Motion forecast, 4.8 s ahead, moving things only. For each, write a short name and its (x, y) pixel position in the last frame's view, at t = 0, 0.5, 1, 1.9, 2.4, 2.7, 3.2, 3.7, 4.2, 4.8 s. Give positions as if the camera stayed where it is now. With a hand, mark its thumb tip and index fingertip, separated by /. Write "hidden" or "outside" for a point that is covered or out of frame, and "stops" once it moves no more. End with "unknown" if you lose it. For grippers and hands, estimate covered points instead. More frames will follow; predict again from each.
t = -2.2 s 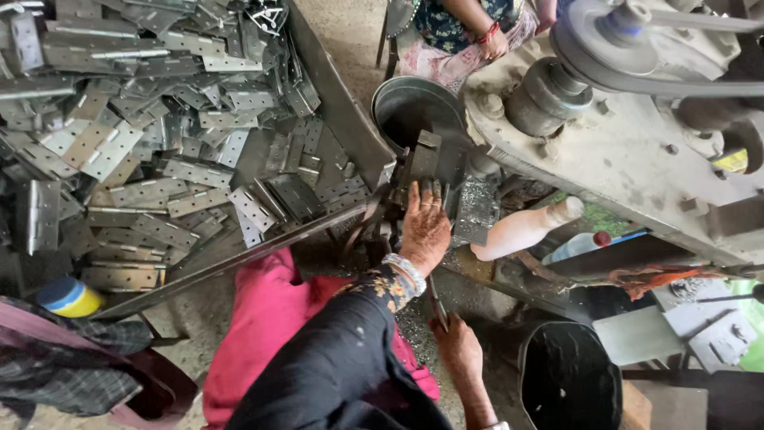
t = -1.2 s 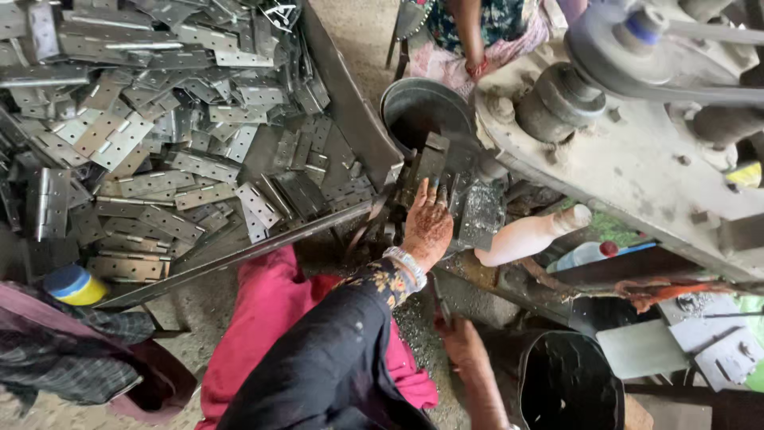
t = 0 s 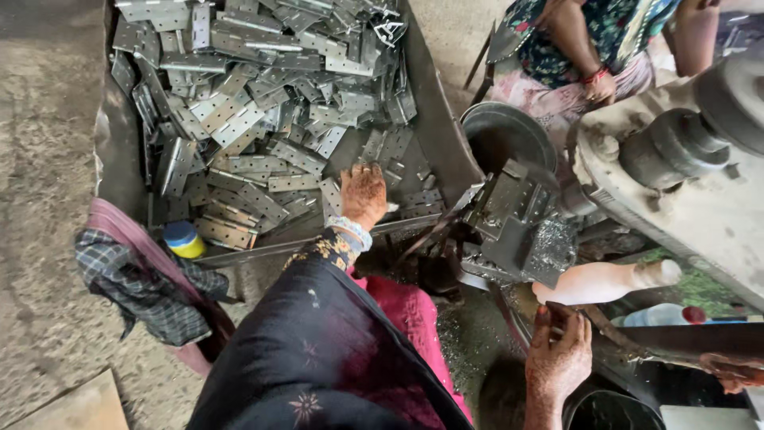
metal lever handle: (511, 320) (511, 320) (511, 320) (478, 334) (475, 333) (482, 337) (482, 329) (489, 326) (476, 344) (503, 327)
steel hinge: hidden (373, 199) (473, 214) (521, 210) (517, 216) (519, 207) (522, 206) (527, 207) (522, 207) (535, 221)
left hand: (388, 193)/(373, 166) (371, 193)/(358, 169) (459, 225)/(463, 223) (503, 258)/(496, 251) (497, 257)/(497, 239) (501, 252)/(504, 228) (502, 250)/(499, 234) (510, 238)/(507, 223) (516, 229)/(510, 219) (524, 272)/(533, 261)
right hand: (541, 307)/(553, 311) (530, 306)/(541, 307) (525, 312)/(533, 310) (476, 344)/(485, 353) (478, 348)/(488, 350) (473, 346)/(481, 352) (482, 340)/(488, 351) (481, 345)/(477, 353) (476, 346)/(484, 358) (501, 337)/(518, 342)

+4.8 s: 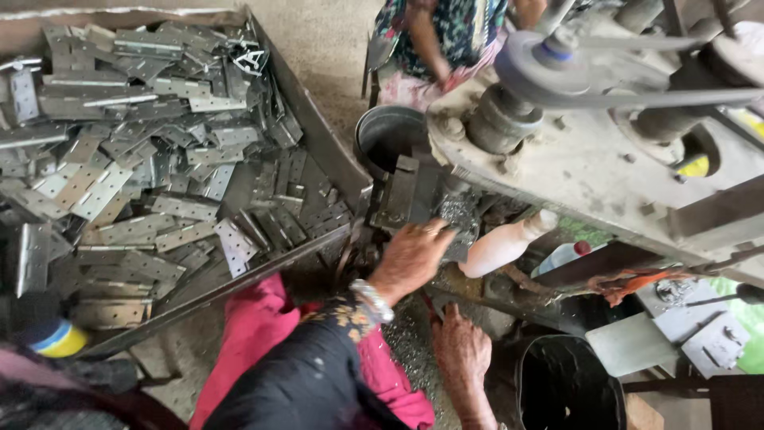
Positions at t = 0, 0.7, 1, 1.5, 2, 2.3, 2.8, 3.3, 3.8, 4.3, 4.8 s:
metal lever handle: (431, 308) (423, 315) (419, 327) (423, 318) (423, 335) (433, 335) (434, 284) (434, 284) (429, 314) (426, 328) (424, 323)
steel hinge: (432, 203) (414, 204) (412, 204) (420, 206) (419, 202) (397, 232) hidden hidden hidden hidden hidden
steel hinge: hidden hidden hidden hidden hidden hidden (275, 173) (300, 200) (425, 206) (421, 199) (418, 190)
left hand: (436, 252)/(441, 239) (416, 240)/(407, 219) (416, 241)/(409, 223) (415, 233)/(410, 220) (420, 228)/(414, 217) (406, 237)/(403, 221) (292, 193)/(285, 181) (306, 205)/(308, 192) (425, 261)/(419, 240) (419, 244)/(411, 225) (421, 242)/(412, 225)
right hand: (434, 318)/(451, 317) (424, 334)/(443, 330) (423, 339)/(433, 341) (424, 339)/(437, 347) (428, 344)/(437, 348) (433, 351)/(447, 343) (469, 259)/(479, 265) (457, 301)/(474, 299) (424, 324)/(444, 311) (422, 341)/(436, 341) (422, 336)/(439, 339)

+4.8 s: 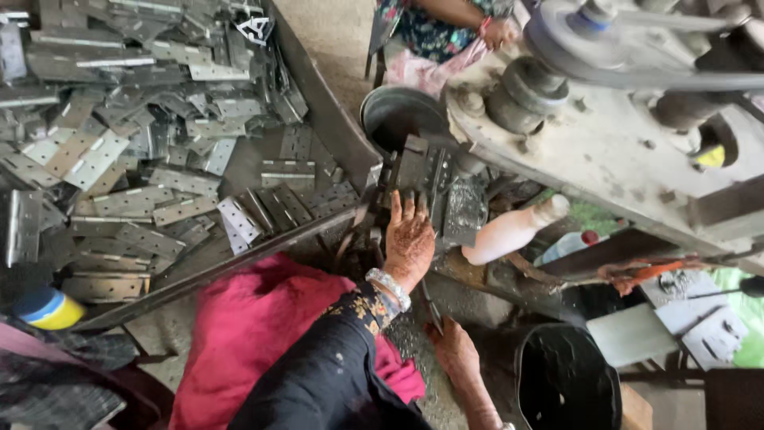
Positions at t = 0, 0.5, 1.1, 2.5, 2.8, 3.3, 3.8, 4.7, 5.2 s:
metal lever handle: (433, 313) (443, 304) (435, 318) (430, 306) (440, 291) (440, 291) (427, 315) (433, 316) (433, 302)
steel hinge: (434, 179) (439, 182) (435, 177) (431, 188) (433, 195) (436, 187) (430, 188) (434, 185) (435, 183)
left hand: (436, 232)/(427, 215) (429, 236)/(424, 229) (433, 223)/(429, 204) (430, 226)/(425, 201) (430, 245)/(440, 235) (424, 244)/(421, 224) (431, 228)/(424, 210) (426, 219)/(424, 200) (430, 214)/(425, 202)
right hand: (431, 326)/(446, 330) (437, 317)/(452, 321) (433, 326)/(447, 330) (446, 321)/(463, 293) (455, 288)/(467, 274) (442, 290)/(462, 272) (424, 331)/(436, 330) (429, 323)/(437, 326) (435, 325)/(448, 329)

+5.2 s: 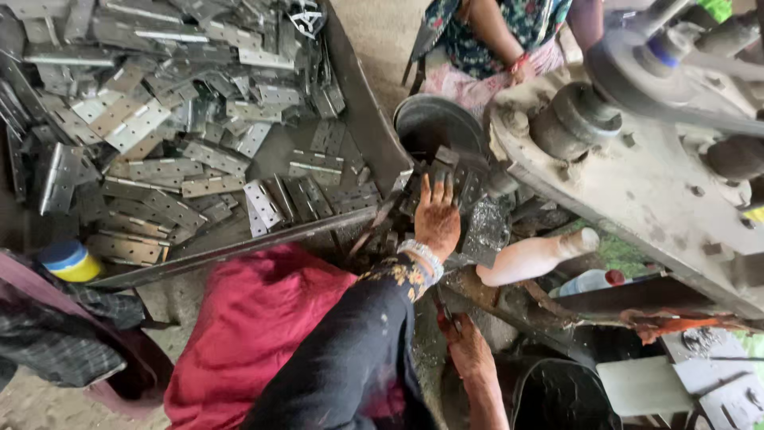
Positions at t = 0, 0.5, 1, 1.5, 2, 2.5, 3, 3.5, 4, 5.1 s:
steel hinge: (460, 191) (380, 214) (327, 195) hidden hidden hidden hidden hidden hidden hidden
steel hinge: hidden hidden (366, 199) (361, 195) (352, 196) (452, 211) (457, 197) (460, 194) (459, 190) (455, 210)
left hand: (451, 222)/(447, 209) (384, 223)/(382, 218) (352, 183)/(348, 175) (355, 193)/(349, 183) (349, 193)/(339, 182) (448, 264)/(454, 252) (444, 248)/(439, 242) (448, 237)/(444, 219) (446, 230)/(446, 210) (440, 257)/(448, 247)
right hand: (439, 335)/(451, 341) (464, 318)/(479, 303) (470, 308)/(484, 294) (459, 307)/(469, 299) (459, 310)/(478, 296) (447, 312)/(461, 297) (443, 306)/(465, 279) (434, 332)/(445, 335) (434, 333)/(446, 327) (465, 302)/(487, 284)

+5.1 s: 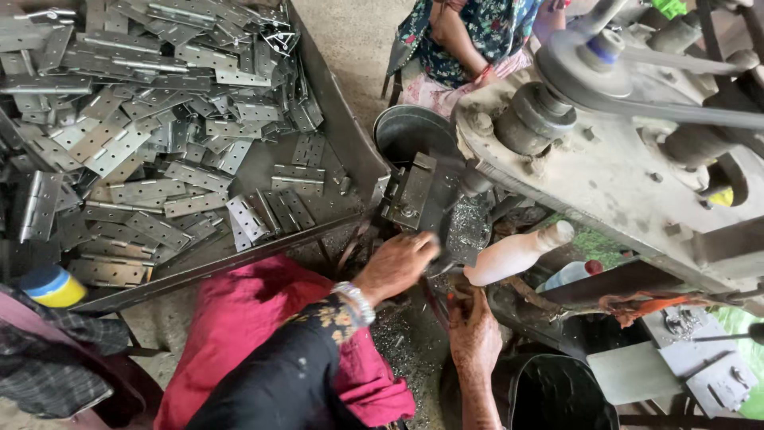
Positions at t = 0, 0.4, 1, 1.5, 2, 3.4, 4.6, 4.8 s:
metal lever handle: (438, 308) (436, 316) (423, 337) (422, 331) (422, 328) (442, 306) stops
steel hinge: (437, 213) (439, 199) (435, 206) (433, 203) (433, 199) (286, 199) hidden hidden
left hand: (425, 259)/(433, 249) (430, 253)/(424, 247) (435, 239)/(425, 219) (432, 231)/(426, 214) (422, 241)/(422, 225) (302, 200)/(288, 171) (302, 191)/(296, 166) (304, 191)/(300, 168)
right hand: (452, 301)/(473, 283) (444, 310)/(463, 298) (417, 344)/(428, 345) (422, 345)/(431, 340) (415, 342)/(423, 345) (462, 294)/(471, 283) (457, 299)/(466, 292) (459, 303)/(467, 294)

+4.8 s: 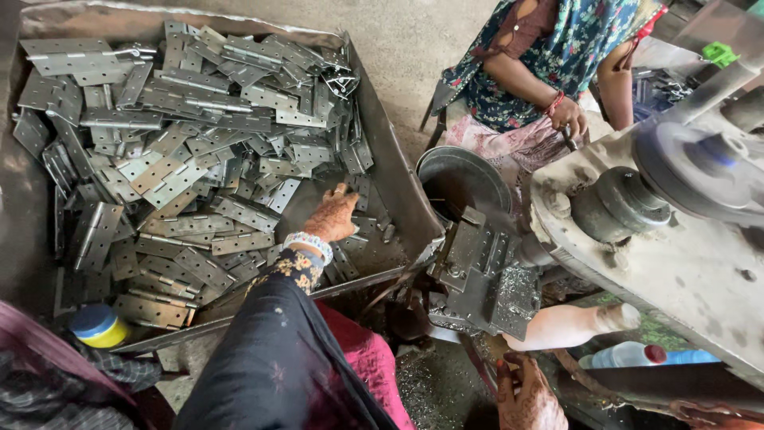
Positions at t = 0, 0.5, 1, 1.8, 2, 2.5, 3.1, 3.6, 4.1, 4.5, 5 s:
metal lever handle: (480, 363) (480, 363) (480, 363) (471, 367) (464, 374) (458, 383) (462, 383) (466, 373) (485, 370) (480, 368) (475, 377)
steel hinge: hidden hidden (358, 213) (483, 262) (483, 249) (492, 244) (488, 248) (488, 244) (490, 247) (490, 248) (497, 256)
left hand: (348, 223)/(347, 199) (352, 226)/(358, 201) (350, 221)/(356, 213) (465, 317)/(462, 292) (467, 299)/(463, 282) (477, 292)/(474, 271) (480, 281)/(479, 264) (482, 283)/(481, 256) (501, 299)/(493, 305) (472, 317)/(468, 299) (480, 306)/(478, 290)
right hand: (502, 368)/(511, 357) (505, 376)/(514, 365) (505, 373)/(514, 364) (466, 372)/(487, 357) (465, 384)/(479, 378) (461, 392)/(468, 397) (455, 401)/(461, 404) (472, 388)/(493, 370) (486, 375)/(510, 364) (477, 378)/(497, 365) (468, 395)/(477, 400)

